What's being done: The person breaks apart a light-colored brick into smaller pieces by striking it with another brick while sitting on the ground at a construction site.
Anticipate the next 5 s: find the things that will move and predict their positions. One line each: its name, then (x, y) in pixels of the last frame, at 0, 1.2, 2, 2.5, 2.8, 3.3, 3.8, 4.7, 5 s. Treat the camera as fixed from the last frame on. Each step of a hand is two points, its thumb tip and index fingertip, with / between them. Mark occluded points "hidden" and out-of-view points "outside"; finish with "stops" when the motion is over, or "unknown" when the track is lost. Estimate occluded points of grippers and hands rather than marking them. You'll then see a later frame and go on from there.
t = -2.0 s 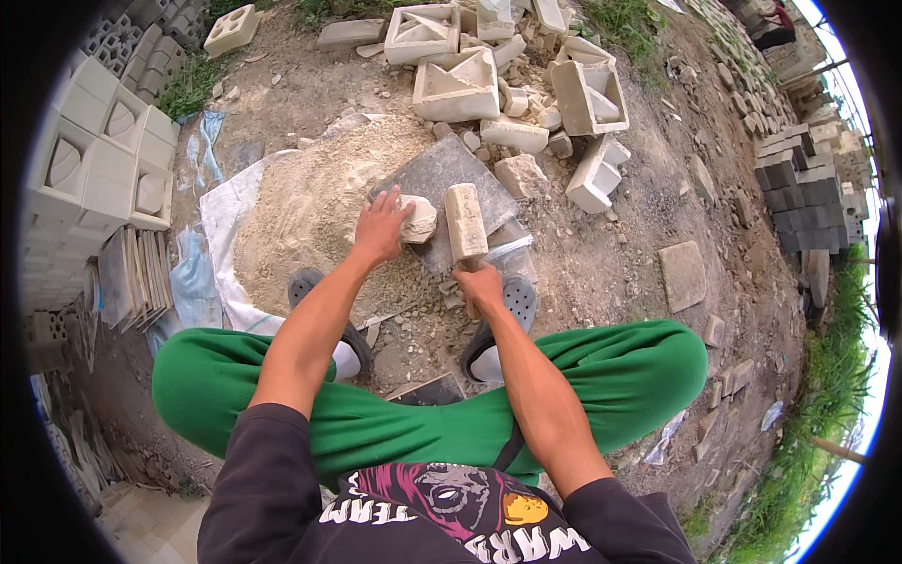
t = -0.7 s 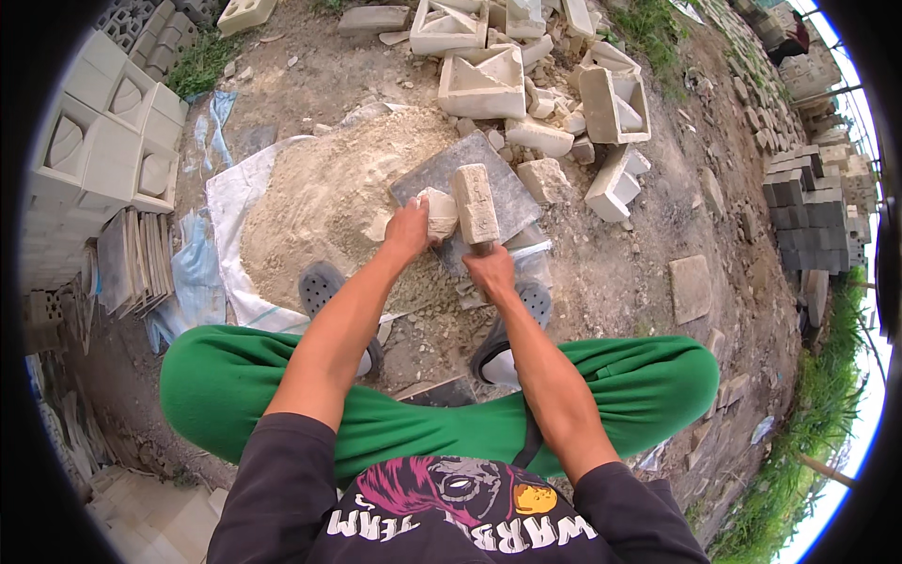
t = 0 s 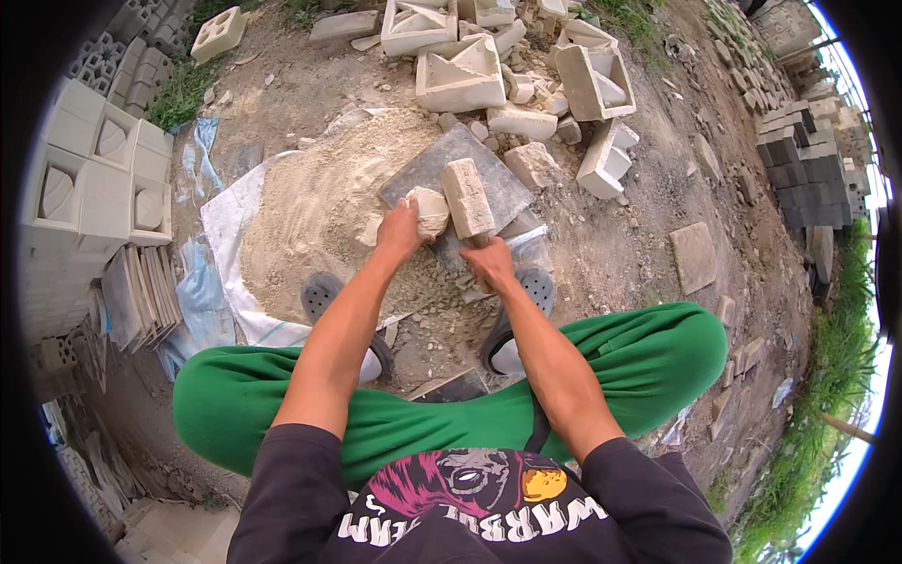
block-headed mallet: (467, 199) (471, 177) (463, 192) (471, 193) (474, 196) (468, 197) (471, 185) (459, 193) (461, 198)
right hand: (461, 250)/(468, 249) (456, 226)/(469, 218) (465, 244)/(477, 238) (472, 240)/(481, 235) (469, 245)/(478, 242) (475, 249)/(486, 248) (466, 240)/(477, 235) (467, 246)/(480, 243) (465, 248)/(480, 244)

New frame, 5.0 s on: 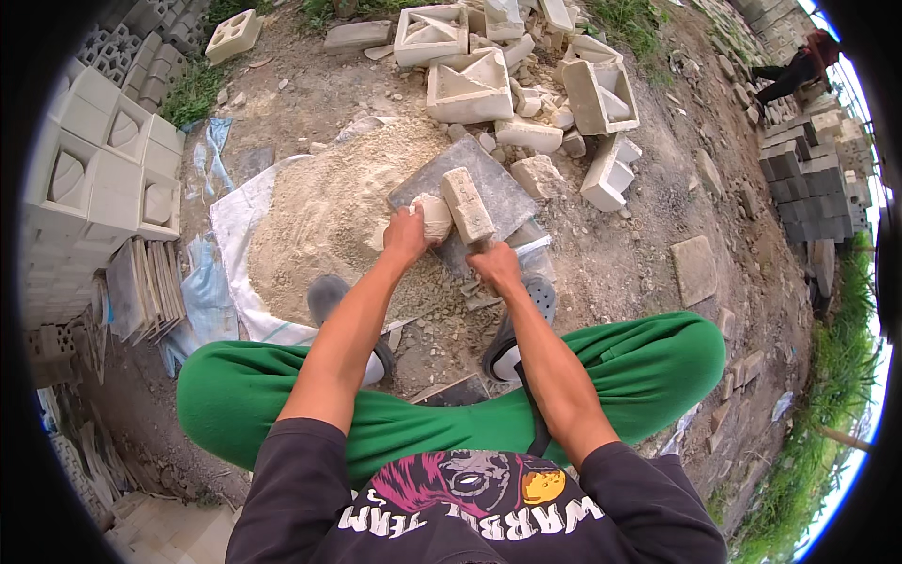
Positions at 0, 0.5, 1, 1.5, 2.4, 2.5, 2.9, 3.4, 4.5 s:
block-headed mallet: (467, 207) (474, 203) (477, 187) (472, 193) (476, 198) (461, 204) (470, 201) (458, 205) (488, 180)
right hand: (469, 256)/(484, 253) (463, 256)/(473, 257) (465, 241)/(475, 240) (459, 247)/(468, 246) (458, 248)/(467, 250) (456, 250)/(465, 254) (455, 244)/(466, 240) (455, 253)/(467, 250) (463, 234)/(471, 237)

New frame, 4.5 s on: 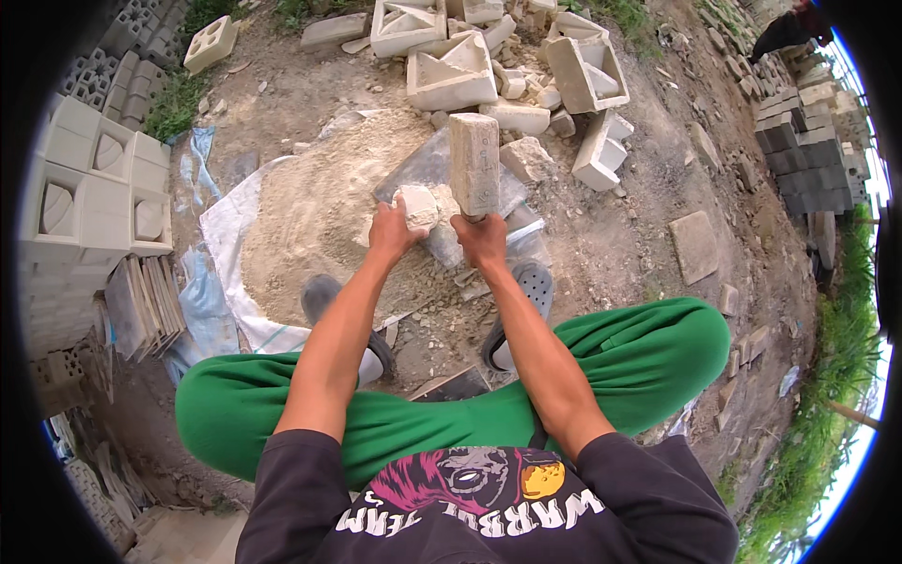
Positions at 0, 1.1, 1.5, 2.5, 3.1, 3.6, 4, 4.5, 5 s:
block-headed mallet: (474, 166) (440, 196) (463, 190) (451, 193) (446, 189) (442, 190) (452, 191) stops
cream brick chunk: (416, 207) (410, 205) (409, 205) (398, 216) stops
left hand: (425, 235)/(397, 196) (422, 233)/(394, 195) (425, 231)/(391, 195) (415, 239)/(381, 206) stops
right hand: (452, 224)/(461, 226) (445, 247)/(461, 247) (455, 242)/(468, 247) (457, 247)/(473, 244) (451, 245)/(465, 243) (447, 248)/(463, 245) (456, 246)/(472, 243) (445, 250)/(459, 246) (449, 250)/(461, 245)

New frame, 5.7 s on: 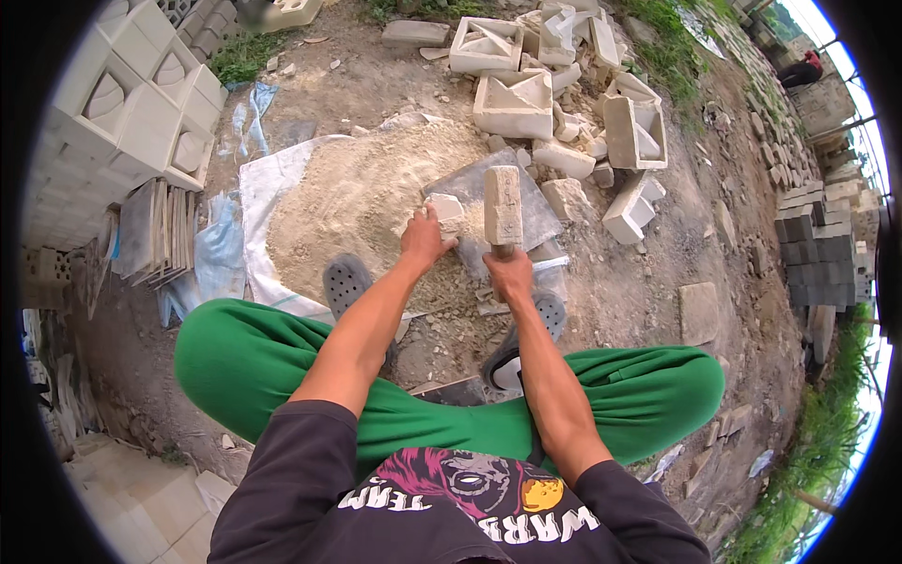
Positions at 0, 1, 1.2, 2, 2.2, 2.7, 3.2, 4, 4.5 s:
block-headed mallet: (502, 206) (497, 208) (474, 224) (498, 216) (531, 220) (560, 212) (542, 183) (428, 225) (478, 199)
cream brick chunk: (445, 214) (434, 224) (423, 245) (419, 260) stops
gray square tile: (490, 209) (490, 209) (490, 209) (496, 208) (492, 212) (487, 207) (434, 172) (373, 196) (385, 184)
left hand: (454, 243)/(427, 204) (433, 252)/(420, 211) (423, 272)/(415, 227) (484, 255)/(466, 261) (482, 244)/(469, 261) (460, 221)/(458, 237) (395, 191)/(408, 199) (345, 221)/(354, 223) (361, 211)/(369, 213)
right hand: (489, 256)/(501, 258) (482, 261)/(495, 264) (472, 267)/(485, 267) (488, 265)/(498, 265) (508, 263)/(515, 266) (524, 251)/(527, 254) (495, 230)/(500, 230) (422, 281)/(430, 275) (455, 254)/(458, 253)

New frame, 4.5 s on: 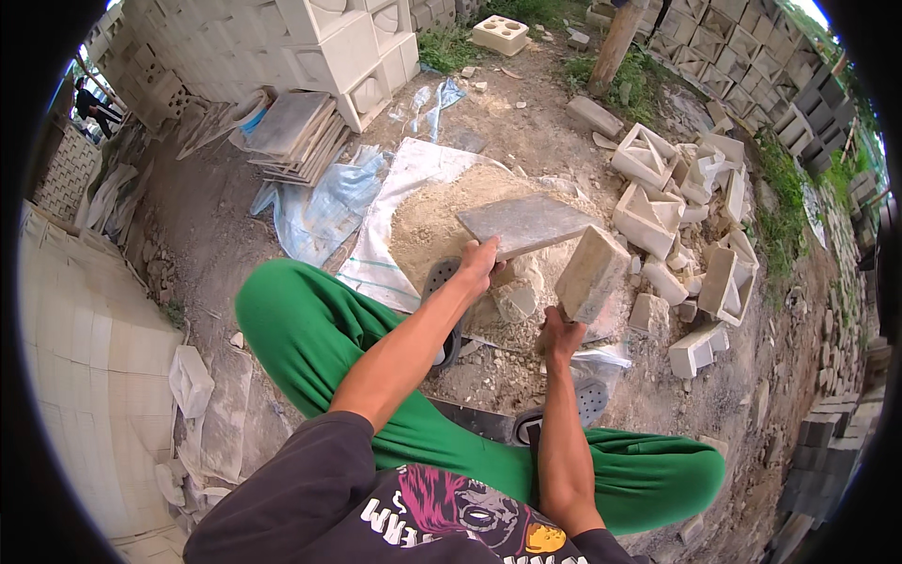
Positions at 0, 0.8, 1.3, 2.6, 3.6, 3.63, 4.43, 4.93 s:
block-headed mallet: (592, 275) (619, 338) (600, 322) (593, 321) (598, 320) (598, 320) (587, 324) (588, 314)
cream brick chunk: (516, 298) (516, 298) (523, 294) (565, 273) (566, 283) stops
gray square tile: (526, 224) (593, 299) stops
left hand: (497, 234)/(501, 240) (558, 322)/(545, 313) (530, 316)/(521, 273) (560, 282)/(559, 267) (545, 303)/(568, 265) stops
right hand: (552, 309)/(554, 310) (577, 354)/(579, 359) (566, 348)/(569, 356) (557, 343)/(562, 353) (564, 349)/(563, 354) (566, 350)/(565, 355) (566, 358)/(571, 364) (568, 354)/(569, 363)

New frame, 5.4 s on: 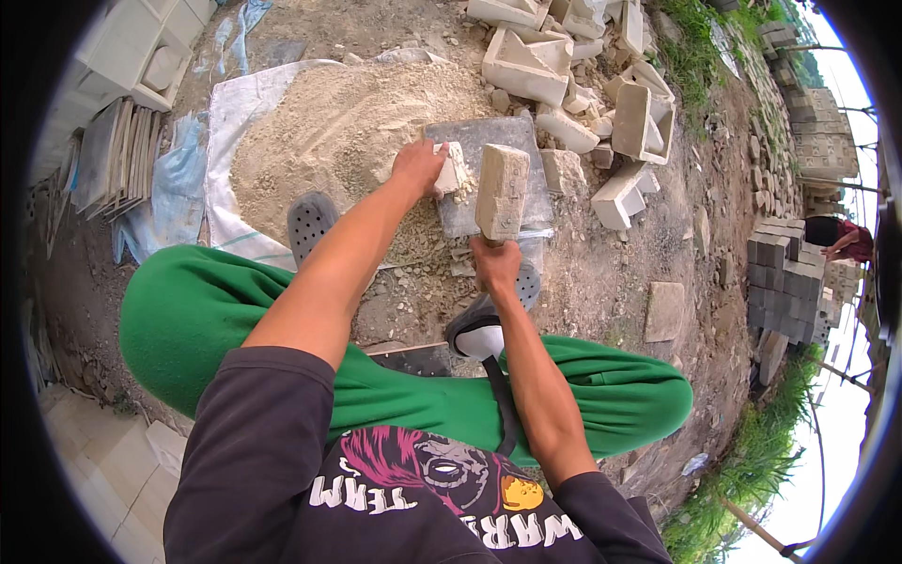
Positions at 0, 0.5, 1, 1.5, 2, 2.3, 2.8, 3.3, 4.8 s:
block-headed mallet: (502, 192) (481, 201) (488, 186) (500, 186) (480, 190) (497, 185) (483, 188) (479, 164) (494, 190)
left hand: (436, 196)/(444, 144) (435, 195)/(444, 142) (431, 186)/(440, 143) (429, 189)/(445, 143) (429, 192)/(445, 142) (428, 188)/(444, 141) (427, 193)/(441, 143) (430, 192)/(444, 142) (433, 178)/(446, 143)
right hand: (472, 241)/(480, 243) (469, 249)/(477, 251) (471, 245)/(476, 250) (472, 241)/(477, 242) (473, 245)/(482, 251) (473, 235)/(478, 240) (472, 240)/(480, 247) (473, 219)/(481, 225) (473, 241)/(480, 242)

